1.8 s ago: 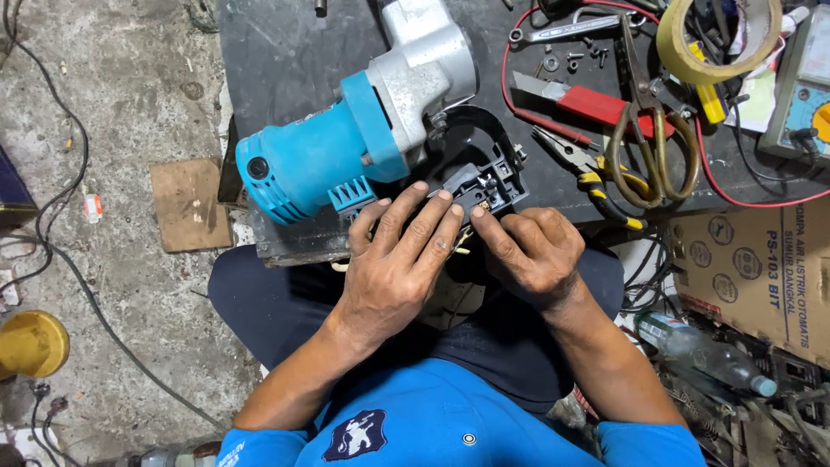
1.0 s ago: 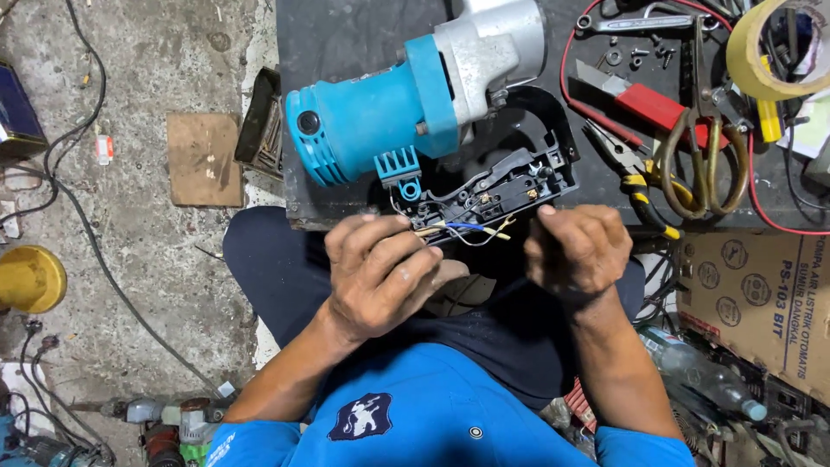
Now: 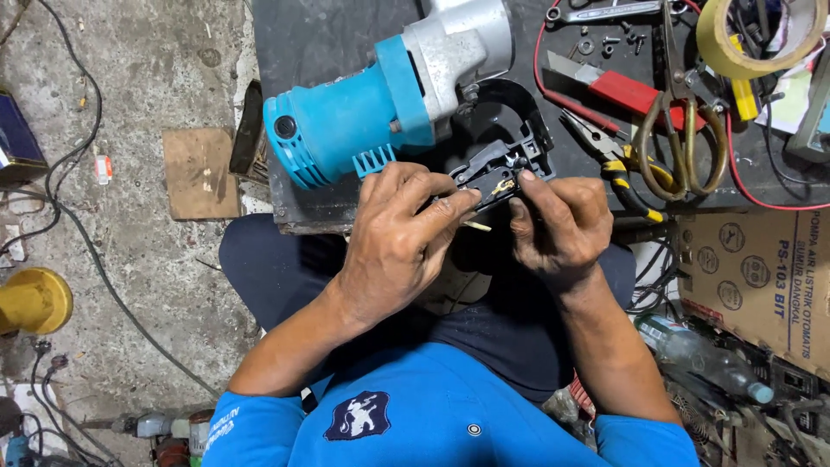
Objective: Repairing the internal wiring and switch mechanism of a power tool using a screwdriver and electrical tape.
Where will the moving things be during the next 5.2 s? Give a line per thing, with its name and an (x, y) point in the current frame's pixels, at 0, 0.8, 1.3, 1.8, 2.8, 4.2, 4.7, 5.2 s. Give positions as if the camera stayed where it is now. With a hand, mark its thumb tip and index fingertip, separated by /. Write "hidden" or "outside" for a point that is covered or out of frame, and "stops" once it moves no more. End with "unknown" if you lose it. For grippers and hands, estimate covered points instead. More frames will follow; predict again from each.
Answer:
yellow and blue screwdriver: (743, 92) (743, 92) (743, 92) (743, 92) (743, 92) (743, 92) (743, 92) outside
roll of yellowish tape: (757, 29) (757, 29) (757, 29) (757, 29) (757, 29) (757, 29) (757, 29) (819, 23)
left hand: (467, 209)/(475, 199) (485, 202)/(486, 197) (483, 204)/(490, 198) (481, 206)/(490, 199) (484, 204)/(491, 198) (491, 195)/(496, 187) (491, 194)/(493, 186) (490, 196)/(485, 191)
right hand: (515, 199)/(523, 177) (526, 202)/(526, 179) (525, 202)/(524, 180) (526, 199)/(523, 181) (567, 188)/(567, 174) (748, 122)/(770, 113) (742, 90)/(792, 98) outside

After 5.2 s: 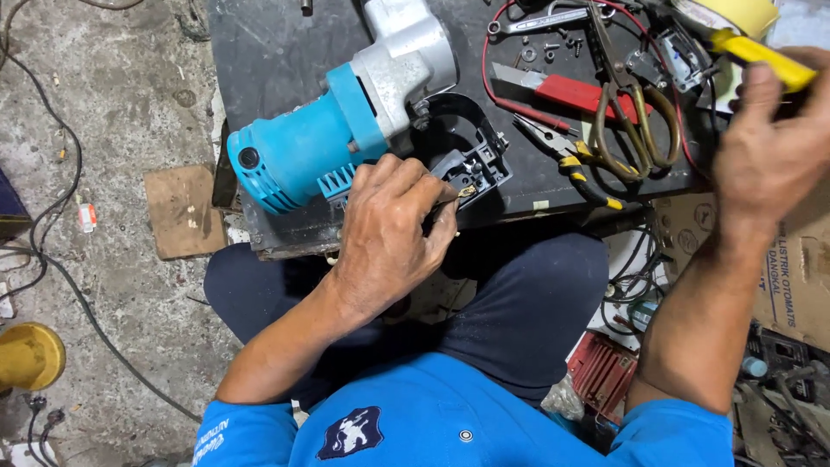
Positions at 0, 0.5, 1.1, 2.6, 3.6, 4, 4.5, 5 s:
yellow and blue screwdriver: (759, 57) (670, 171) hidden (502, 151) (524, 152) (518, 168) stops
roll of yellowish tape: (729, 13) (679, 47) stops
right hand: (762, 68)/(774, 91) (723, 155)/(722, 141) (659, 173)/(746, 103) (512, 171)/(563, 67) (516, 156)/(557, 93) (500, 196)/(547, 111) (523, 175)/(559, 111) (529, 177)/(540, 113)

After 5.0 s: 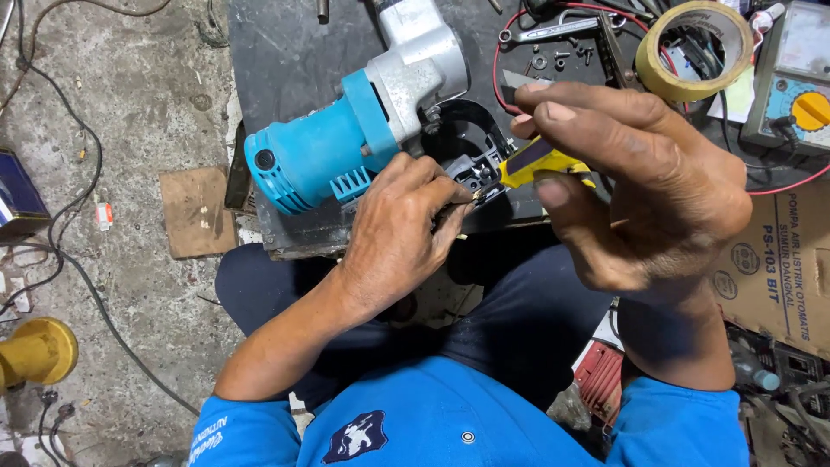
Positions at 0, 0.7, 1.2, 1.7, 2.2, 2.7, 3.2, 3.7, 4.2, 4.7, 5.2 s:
yellow and blue screwdriver: (529, 162) (525, 165) (517, 158) (508, 157) (517, 145) (527, 154) (529, 161) (550, 123) hidden hidden hidden
left hand: (468, 208)/(465, 195) (467, 207)/(463, 201) (466, 208)/(464, 202) (468, 210)/(464, 202) (471, 223)/(462, 201) (471, 223)/(461, 176) (477, 217)/(465, 169) (479, 216)/(478, 177) (474, 216)/(467, 192) (479, 215)/(467, 196) (476, 215)/(479, 184)
right hand: (539, 177)/(551, 114) (521, 181)/(546, 114) (551, 165)/(539, 93) (539, 164)/(529, 100) (510, 159)/(564, 107) (541, 146)/(568, 98) (561, 145)/(528, 143) (527, 142)/(511, 145) (503, 128)/(485, 131) (517, 145)/(498, 162) (511, 147)/(487, 156)

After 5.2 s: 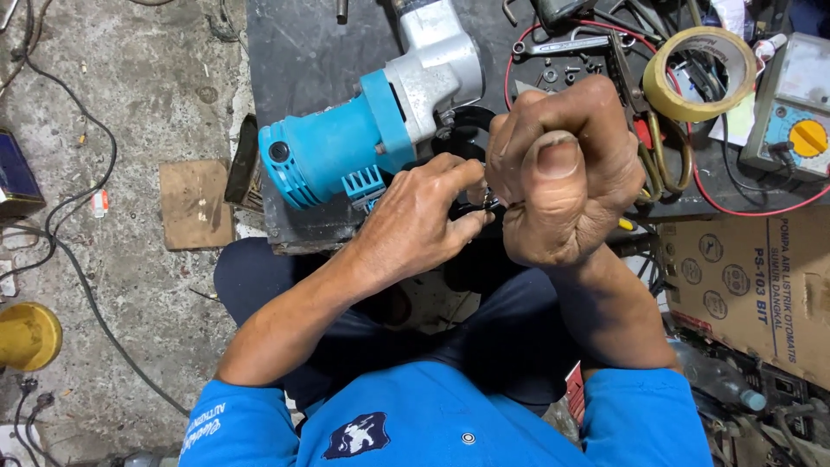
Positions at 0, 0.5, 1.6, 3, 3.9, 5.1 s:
yellow and blue screwdriver: hidden hidden (536, 123) (531, 143) (534, 139) (563, 202)
white power cord with plug: hidden hidden (362, 260) (371, 257) (381, 249) (353, 233)
left hand: (487, 217)/(491, 186) (487, 220)/(474, 198) (332, 252)/(321, 253) (360, 268)/(361, 259) (370, 259)/(368, 251) (358, 271)/(362, 272)
right hand: (548, 142)/(516, 153) (760, 160)/(688, 119) (531, 184)/(524, 153) (525, 187)/(526, 170) (532, 181)/(528, 165) (493, 313)/(495, 306)

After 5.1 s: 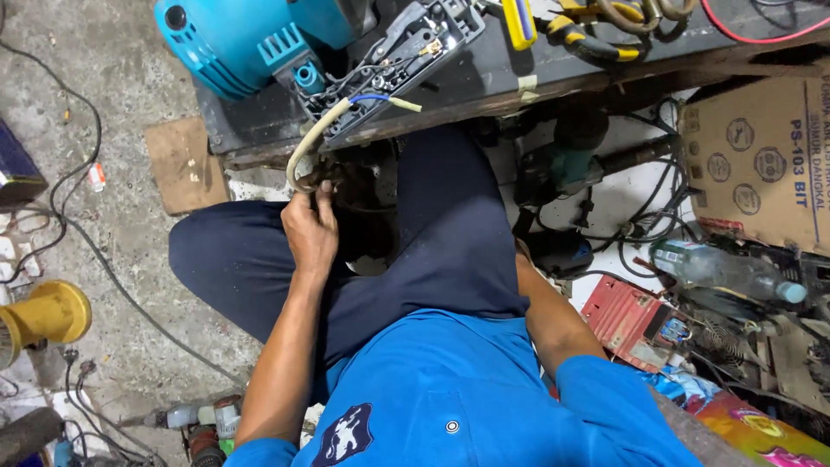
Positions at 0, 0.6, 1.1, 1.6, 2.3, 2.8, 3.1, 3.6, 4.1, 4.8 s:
white power cord with plug: (306, 145) (312, 151) (522, 198) (544, 221) (604, 211) (557, 230) (525, 171) (498, 189) (589, 158) (528, 191)
left hand: (319, 186)/(325, 190) (316, 192)/(314, 206) (362, 228)/(356, 219) (494, 208)/(501, 216) (456, 236)/(476, 201) (542, 242)/(543, 237) (440, 197)/(458, 196) (276, 222)/(304, 218) (414, 233)/(417, 215) (512, 237)/(518, 204)
right hand: (494, 240)/(495, 233) (518, 244)/(526, 248) (529, 211)/(527, 206) (566, 224)/(567, 221) (664, 202)/(670, 196) (605, 257)/(611, 256) (688, 234)/(677, 231) (784, 229)/(792, 232) (778, 227)/(735, 217) (555, 176)/(520, 155)

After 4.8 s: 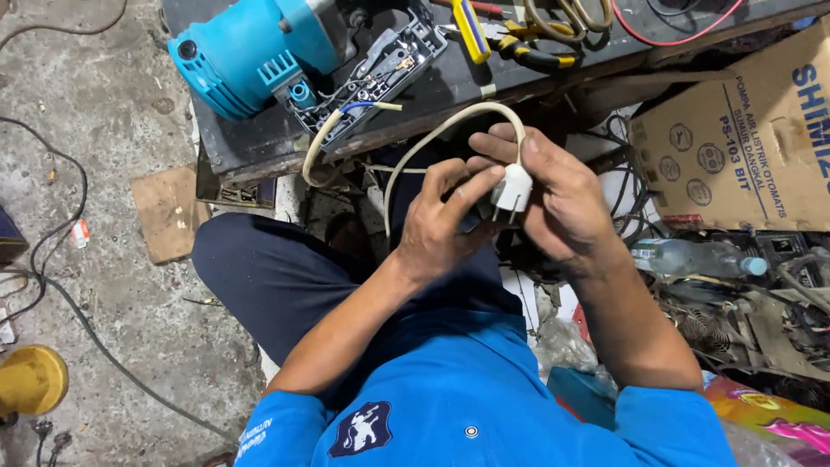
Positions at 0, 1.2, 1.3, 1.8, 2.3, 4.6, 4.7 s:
white power cord with plug: (506, 162) (457, 189) (459, 187) (468, 172) (465, 167) (431, 179) (431, 178)
left hand: (498, 211)/(498, 169) (466, 207)/(448, 165) (469, 208)/(451, 161) (476, 193)/(455, 146) (476, 185)/(465, 125) (443, 189)/(436, 178) (443, 185)/(437, 171)
right hand: (526, 144)/(495, 133) (465, 192)/(454, 181) (462, 194)/(450, 188) (460, 194)/(447, 191) (467, 238)/(452, 194) outside outside

